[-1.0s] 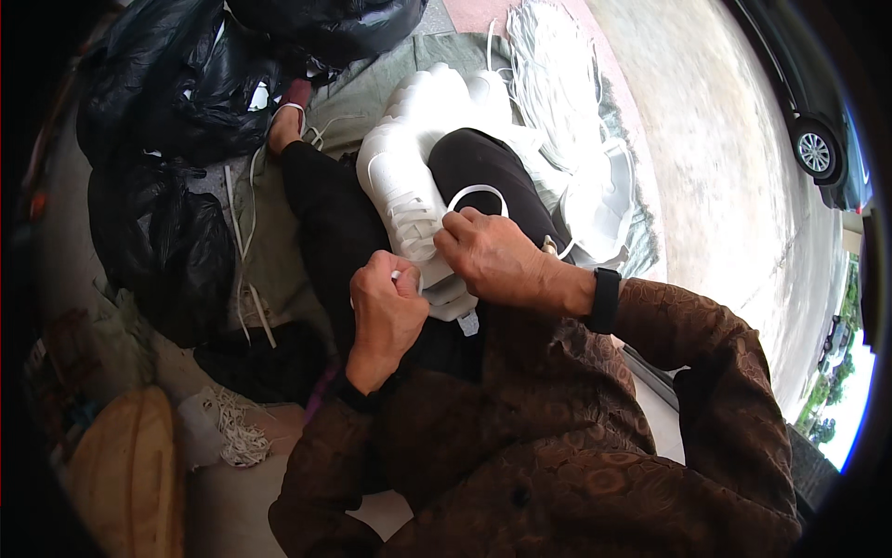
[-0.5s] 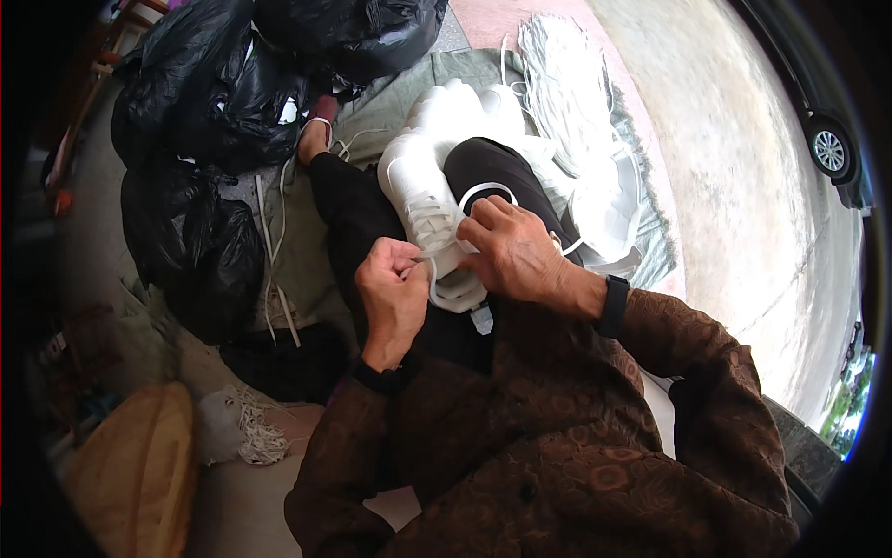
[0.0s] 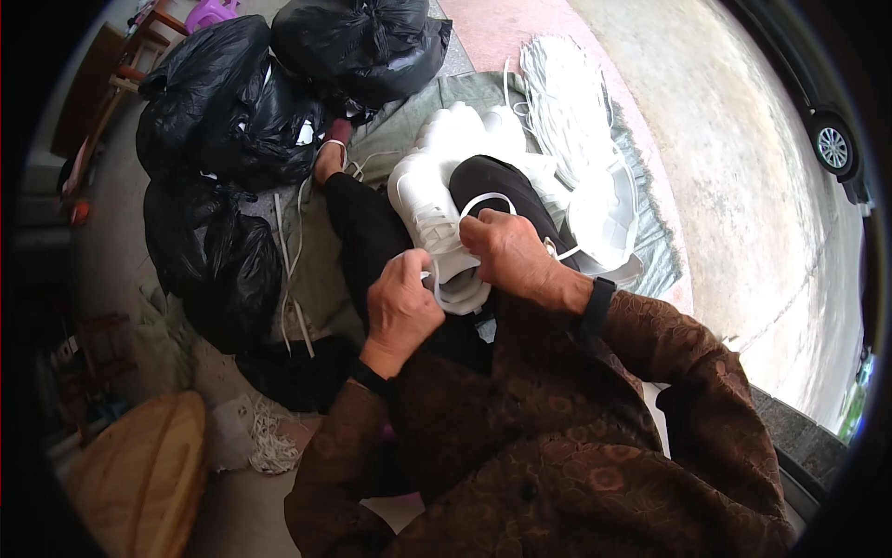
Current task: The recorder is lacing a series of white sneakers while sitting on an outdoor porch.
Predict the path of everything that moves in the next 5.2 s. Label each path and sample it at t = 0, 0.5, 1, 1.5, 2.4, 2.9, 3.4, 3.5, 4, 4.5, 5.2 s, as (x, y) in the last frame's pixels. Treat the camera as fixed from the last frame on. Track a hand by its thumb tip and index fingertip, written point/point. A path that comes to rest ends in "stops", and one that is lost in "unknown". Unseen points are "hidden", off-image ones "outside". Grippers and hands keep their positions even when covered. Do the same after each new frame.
white sneaker upper: (605, 215) (605, 215) (605, 215) (605, 215) (605, 215) (605, 215) (604, 213) (588, 188) (447, 264) (453, 255) (447, 228)
white shoelace: (446, 234) (457, 246) (454, 242) (443, 241) (450, 268) (418, 247) (432, 242) (432, 242) hidden hidden hidden
left hand: (421, 279)/(416, 254) (429, 281)/(425, 268) (448, 271)/(443, 268) (433, 288)/(431, 274) (444, 313)/(453, 304) (410, 271)/(389, 260) (432, 296)/(422, 284) (481, 308)/(465, 282) (425, 306)/(421, 286) (402, 310)/(464, 285) (455, 311)/(450, 289)
right hand: (481, 256)/(474, 240) (467, 349)/(465, 336) (475, 285)/(476, 279) (463, 248)/(470, 247) (482, 313)/(484, 305) (433, 279)/(436, 268) (593, 256)/(587, 249) (596, 249)/(602, 225) (516, 335)/(503, 319) (499, 329)/(491, 315) (416, 140)/(422, 130)

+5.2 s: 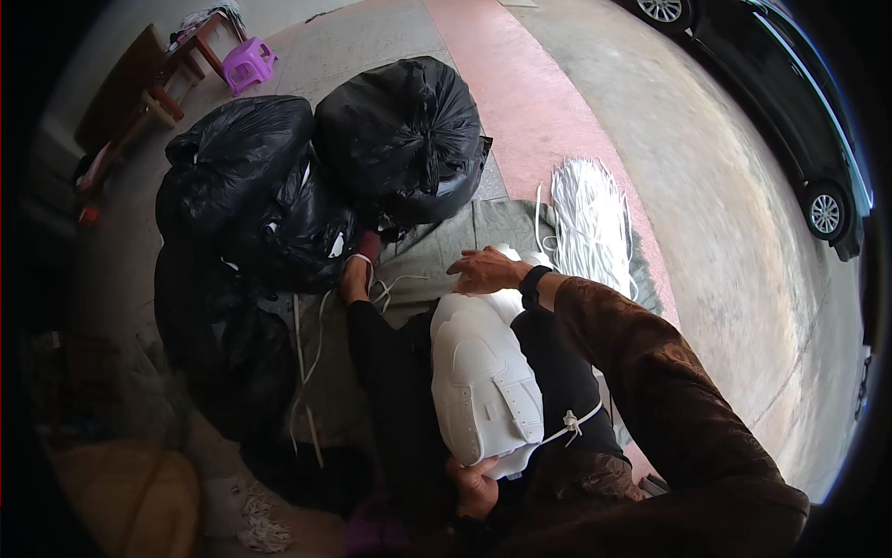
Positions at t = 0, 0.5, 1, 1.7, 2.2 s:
white sneaker upper: (485, 388) (479, 433) (466, 414) (464, 415) (479, 426)
stack of white sneaker uppers: (488, 290) (513, 343) (500, 335) (497, 335) (507, 341)
left hand: (486, 459)/(480, 437) (455, 488)/(453, 496) (468, 468)/(455, 484) (439, 466)/(446, 452) (472, 481)/(462, 475)
right hand: (454, 286)/(457, 271) (513, 321)/(535, 325) (595, 307)/(594, 311) (586, 310)/(589, 311) (587, 306)/(592, 308)

